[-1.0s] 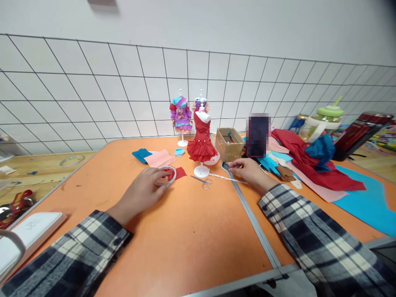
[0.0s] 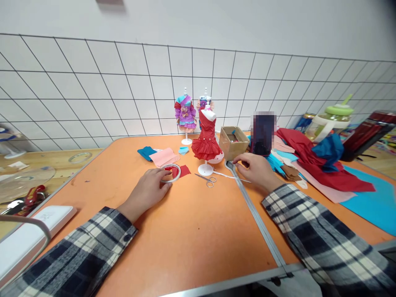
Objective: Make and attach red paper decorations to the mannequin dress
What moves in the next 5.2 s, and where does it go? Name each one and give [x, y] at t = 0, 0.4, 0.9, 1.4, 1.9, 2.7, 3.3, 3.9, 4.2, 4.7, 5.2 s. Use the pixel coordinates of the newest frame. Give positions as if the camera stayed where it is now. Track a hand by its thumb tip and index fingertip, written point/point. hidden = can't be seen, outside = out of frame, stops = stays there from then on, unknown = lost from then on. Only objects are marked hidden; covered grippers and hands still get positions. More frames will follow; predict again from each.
red paper square: [183, 171] [181, 170] [182, 176] [189, 192] [191, 193] [191, 189] [192, 188] [193, 189] [194, 190] [194, 192] [196, 195]
left hand: [171, 182]/[172, 176] [169, 180]/[172, 179] [167, 179]/[169, 179] [186, 202]/[190, 203] [189, 196]/[191, 189] [192, 205]/[194, 208] [192, 203]/[193, 206] [193, 202]/[194, 205] stops
right hand: [236, 168]/[231, 166] [185, 189]/[184, 176] [188, 201]/[186, 188] [199, 200]/[195, 201] [198, 210]/[195, 210] [197, 204]/[197, 205] [196, 202]/[198, 204] [198, 200]/[199, 202] [198, 200]/[200, 203] [198, 199]/[199, 201] [198, 199]/[197, 199]

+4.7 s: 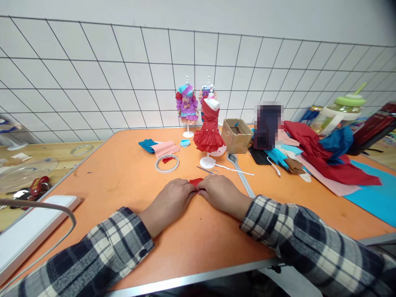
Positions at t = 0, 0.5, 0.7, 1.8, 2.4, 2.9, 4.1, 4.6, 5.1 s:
red paper square: [196, 183] [197, 186] [196, 186] [199, 188] [199, 190] hidden [190, 190] [191, 191] [195, 180]
left hand: [195, 192]/[197, 194] [195, 191]/[196, 194] [194, 191]/[196, 191] [196, 190]/[197, 192] [195, 192]/[199, 189] [193, 188]/[196, 192] [191, 188]/[193, 191] [192, 189]/[195, 192] [194, 180]/[195, 183]
right hand: [200, 191]/[201, 192] [200, 190]/[198, 190] [199, 190]/[200, 192] [202, 189]/[202, 191] [206, 188]/[206, 191] [201, 188]/[198, 187] [236, 165]/[233, 167] [235, 166]/[234, 168] [205, 179]/[202, 185]

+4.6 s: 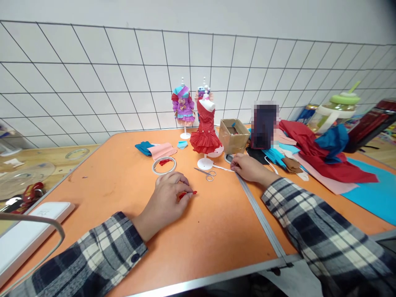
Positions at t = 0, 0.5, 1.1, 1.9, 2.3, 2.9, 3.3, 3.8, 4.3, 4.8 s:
red paper square: [188, 194] [192, 182] [196, 185] [194, 184] [205, 204] [189, 189] [188, 193] [197, 187] [203, 206] [204, 207]
left hand: [189, 192]/[192, 195] [191, 183]/[192, 185] [194, 187]/[196, 190] [189, 183]/[192, 186] [199, 203]/[201, 208] [189, 189]/[189, 193] [192, 191]/[191, 195] [194, 188]/[194, 192] [201, 206]/[202, 209] [197, 205]/[202, 209]
right hand: [233, 167]/[232, 169] [202, 181]/[199, 188] [195, 188]/[196, 189] [196, 194]/[198, 185] [204, 203]/[207, 192] [201, 188]/[199, 189] [201, 182]/[202, 182] [198, 196]/[201, 194] [205, 206]/[203, 203] [203, 203]/[202, 203]

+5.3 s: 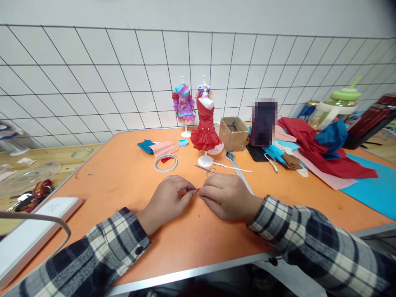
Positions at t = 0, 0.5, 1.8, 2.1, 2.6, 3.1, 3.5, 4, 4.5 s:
red paper square: [197, 191] [198, 191] [192, 197] [194, 196] [195, 186] [198, 187] [199, 191] [198, 192] [193, 181]
left hand: [193, 191]/[195, 194] [198, 191]/[198, 194] [198, 190]/[197, 199] [200, 190]/[200, 199] [195, 185]/[196, 189] [195, 182]/[195, 188] [197, 183]/[196, 187] [205, 197]/[202, 181] [193, 179]/[193, 181]
right hand: [204, 195]/[201, 195] [198, 192]/[199, 188] [202, 194]/[199, 192] [204, 191]/[202, 190] [206, 177]/[201, 169] [205, 187]/[203, 187] [201, 181]/[200, 181] [200, 180]/[202, 183] [205, 174]/[203, 161]

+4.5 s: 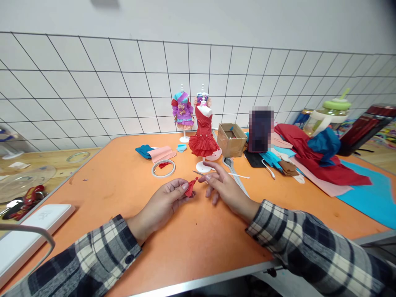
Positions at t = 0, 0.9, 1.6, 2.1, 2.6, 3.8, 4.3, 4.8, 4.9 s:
red paper square: [191, 188] [196, 193] [191, 192] [218, 154] [221, 140] [211, 144] [210, 145] stops
left hand: [190, 186]/[190, 188] [193, 188]/[192, 188] [199, 197]/[189, 184] [184, 171]/[180, 163] [210, 126]/[200, 121] [210, 128]/[203, 123] [210, 129]/[202, 125] stops
right hand: [203, 180]/[201, 168] [198, 191]/[195, 182] [195, 191]/[194, 185] [220, 151]/[218, 141] [222, 137]/[222, 131] [210, 137]/[211, 136] [208, 135]/[211, 136] [207, 139]/[216, 132] [205, 142]/[217, 133]

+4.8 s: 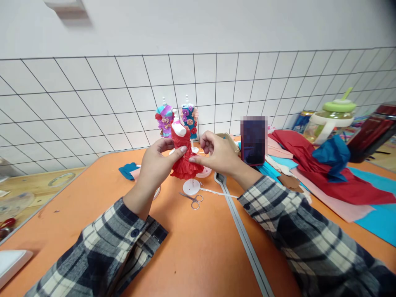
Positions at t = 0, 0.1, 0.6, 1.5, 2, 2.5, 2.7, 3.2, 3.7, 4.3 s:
white tape roll: [157, 192] [157, 192] [157, 192] [157, 192] [153, 192] [148, 191] [148, 194] [143, 178] [143, 189] [147, 191]
mannequin in red dress: [183, 154] [183, 154] [183, 153] [174, 155] stops
small red paper scrap: [145, 189] [145, 189] [145, 189] [145, 189] [145, 189] [145, 189] [145, 189] [159, 192] [156, 206] [159, 198]
left hand: [187, 148]/[181, 144] [187, 147]/[182, 143] [183, 144]/[183, 135] [178, 203]/[183, 190] [161, 199]/[165, 189] [144, 203]/[146, 196] [143, 206]/[146, 204] [134, 189]/[137, 185] [142, 199]/[146, 196] [141, 203]/[148, 200]
right hand: [189, 161]/[200, 151] [187, 164]/[201, 152] [204, 191]/[207, 192] [191, 206]/[188, 198] [215, 178]/[213, 175] [225, 181]/[234, 188] [220, 181]/[229, 188] [162, 216]/[156, 203] [155, 210]/[160, 209] [158, 208]/[160, 205]

